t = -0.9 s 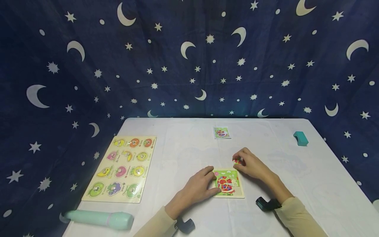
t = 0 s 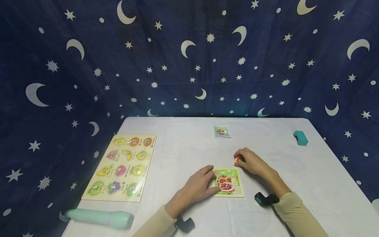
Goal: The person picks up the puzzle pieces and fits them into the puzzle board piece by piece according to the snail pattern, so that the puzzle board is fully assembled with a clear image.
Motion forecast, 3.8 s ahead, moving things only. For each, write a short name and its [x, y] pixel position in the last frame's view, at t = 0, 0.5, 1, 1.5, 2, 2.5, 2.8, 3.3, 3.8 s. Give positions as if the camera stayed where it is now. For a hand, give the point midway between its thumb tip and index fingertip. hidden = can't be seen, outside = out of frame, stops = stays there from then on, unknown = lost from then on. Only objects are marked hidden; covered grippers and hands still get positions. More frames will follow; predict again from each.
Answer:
small red and green puzzle piece: [237, 160] [238, 160] [238, 162] [237, 166] [237, 179] [237, 184] stops
right hand: [237, 162] [237, 162] [239, 160] [238, 165] [237, 177] [238, 184] [237, 187] stops

